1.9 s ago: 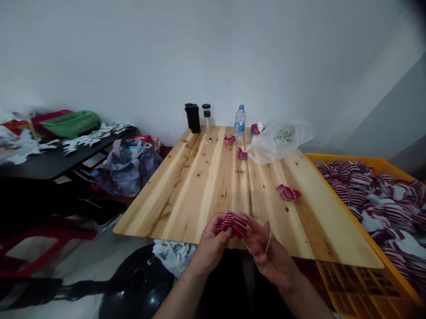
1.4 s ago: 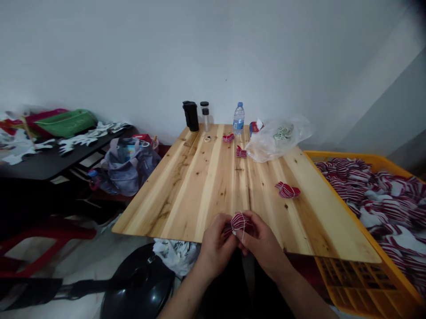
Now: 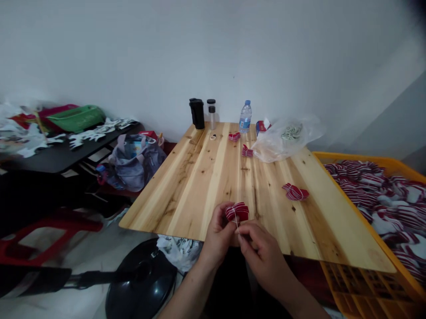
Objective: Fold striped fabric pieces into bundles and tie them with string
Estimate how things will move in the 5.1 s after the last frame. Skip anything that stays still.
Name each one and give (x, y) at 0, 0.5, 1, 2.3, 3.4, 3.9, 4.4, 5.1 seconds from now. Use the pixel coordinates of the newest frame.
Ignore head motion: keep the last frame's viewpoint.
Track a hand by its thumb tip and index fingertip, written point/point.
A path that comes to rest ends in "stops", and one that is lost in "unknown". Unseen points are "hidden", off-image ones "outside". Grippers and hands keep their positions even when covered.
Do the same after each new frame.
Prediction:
red and white striped fabric bundle: (236, 212) (239, 213) (236, 208) (233, 209) (262, 219) (283, 220) (279, 217) (276, 220)
thin white string: (237, 221) (249, 213) (241, 214) (241, 211) (264, 222) (285, 220) (279, 212) (271, 224)
left hand: (238, 218)/(233, 206) (239, 221)/(234, 212) (237, 211)/(233, 204) (235, 205)/(236, 201) (263, 216)/(258, 210) (275, 227)/(282, 216) (261, 236)/(269, 225) (272, 236)/(280, 209)
right hand: (241, 239)/(236, 239) (254, 220)/(248, 213) (249, 229)/(246, 228) (251, 217)/(246, 209) (269, 226)/(265, 218) (291, 227)/(290, 210) (290, 229)/(294, 209) (285, 214)/(277, 208)

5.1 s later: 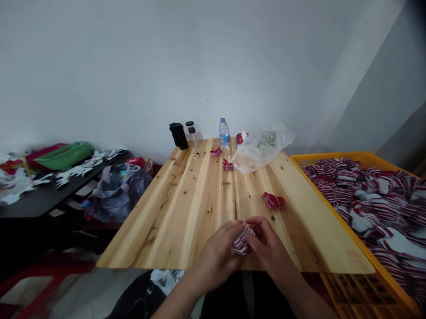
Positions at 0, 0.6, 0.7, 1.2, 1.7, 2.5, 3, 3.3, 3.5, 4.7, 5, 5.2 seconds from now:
red and white striped fabric bundle: (243, 239) (233, 258) (234, 264) (226, 267) (221, 240) (215, 261) (212, 266) (208, 259) (211, 258) (218, 254) (218, 255) (217, 245)
thin white string: (237, 245) (231, 258) (230, 264) (238, 267) (228, 242) (226, 251) (220, 262) (210, 260) (212, 264) (226, 254) (225, 257) (220, 248)
left hand: (241, 258)/(245, 228) (231, 247)/(236, 252) (231, 252)/(236, 258) (232, 280)/(235, 274) (220, 247)/(222, 233) (220, 262)/(221, 257) (211, 268)/(213, 262) (205, 256)/(207, 251) (205, 250)/(208, 249) (218, 244)/(221, 240) (218, 244)/(222, 246) (216, 241)/(219, 240)
right hand: (249, 233)/(246, 225) (245, 246)/(235, 253) (245, 254)/(238, 258) (244, 266)/(247, 265) (236, 234)/(228, 247) (225, 240)/(217, 252) (222, 254)/(219, 264) (222, 259)/(220, 260) (221, 258)/(220, 261) (233, 255)/(226, 253) (234, 272)/(234, 277) (230, 271)/(223, 271)

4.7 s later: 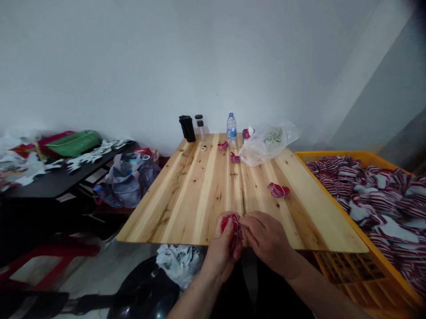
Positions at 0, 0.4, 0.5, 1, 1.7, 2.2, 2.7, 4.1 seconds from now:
red and white striped fabric bundle: (231, 227) (231, 227) (230, 220) (238, 231) (236, 231) (230, 224) (229, 222) (257, 226)
thin white string: (239, 226) (239, 228) (233, 221) (239, 231) (234, 231) (235, 223) hidden (260, 224)
left hand: (232, 218)/(233, 217) (232, 218)/(234, 221) (230, 216)/(231, 216) (228, 216)/(238, 218) (229, 220)/(236, 218) (225, 214)/(230, 217) (232, 216)/(233, 218) (245, 229)/(246, 225)
right hand: (246, 227)/(239, 225) (247, 239)/(247, 243) (243, 239)/(237, 239) (251, 237)/(245, 241) (243, 247)/(235, 238) unknown

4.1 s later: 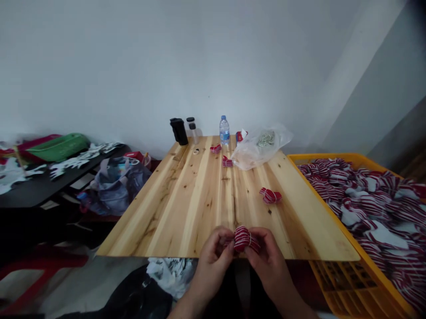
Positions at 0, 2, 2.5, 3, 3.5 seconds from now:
red and white striped fabric bundle: (246, 240) (257, 258) (291, 256) (311, 256) (334, 273)
red and white striped fabric bundle: (227, 162) (217, 213) (246, 225) (287, 259) (309, 300)
thin white string: (249, 238) (251, 257) (283, 249) (303, 250) (333, 270)
left hand: (233, 245)/(234, 240) (208, 222)/(220, 202) (239, 230)/(245, 215) (293, 262)/(284, 249) (306, 282)/(298, 280)
right hand: (246, 247)/(249, 235) (257, 263)/(259, 246) (285, 262)/(293, 240) (306, 264)/(311, 239) (352, 268)/(323, 251)

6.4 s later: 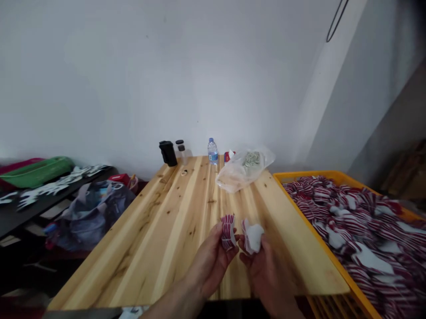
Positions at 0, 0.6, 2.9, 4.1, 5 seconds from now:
red and white striped fabric bundle: (228, 232) (249, 263) hidden hidden hidden
red and white striped fabric bundle: (252, 237) (264, 263) hidden hidden hidden
red and white striped fabric bundle: hidden hidden outside (195, 211) (195, 225)
left hand: (223, 225)/(231, 223) (262, 276)/(253, 249) outside (194, 214)/(199, 207) (193, 223)/(198, 222)
right hand: (261, 238)/(250, 232) (262, 284)/(270, 256) outside (204, 215)/(201, 214) (210, 214)/(208, 215)

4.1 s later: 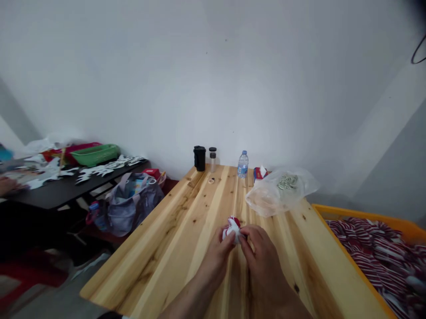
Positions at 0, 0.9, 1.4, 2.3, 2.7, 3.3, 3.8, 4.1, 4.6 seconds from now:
red and white striped fabric bundle: (232, 229) (232, 247) (227, 243) (232, 261) (233, 281) (234, 291) (239, 301) (239, 306) (234, 315)
thin white string: hidden (238, 244) (237, 247) (235, 254) (244, 274) (244, 273) (244, 276) (243, 280) (238, 290)
left hand: (232, 233)/(234, 225) (231, 245)/(234, 244) (223, 239)/(228, 236) (232, 266)/(234, 258) (233, 284)/(233, 274) (234, 294)/(237, 284) (237, 306)/(242, 287) (237, 315)/(244, 285) outside/(239, 290)
right hand: (244, 238)/(239, 235) (250, 239)/(248, 240) (241, 260)/(236, 256) (250, 279)/(249, 279) (252, 274)/(250, 275) (257, 278)/(249, 275) (252, 272)/(251, 273) (246, 273)/(247, 268) (243, 288)/(241, 266)

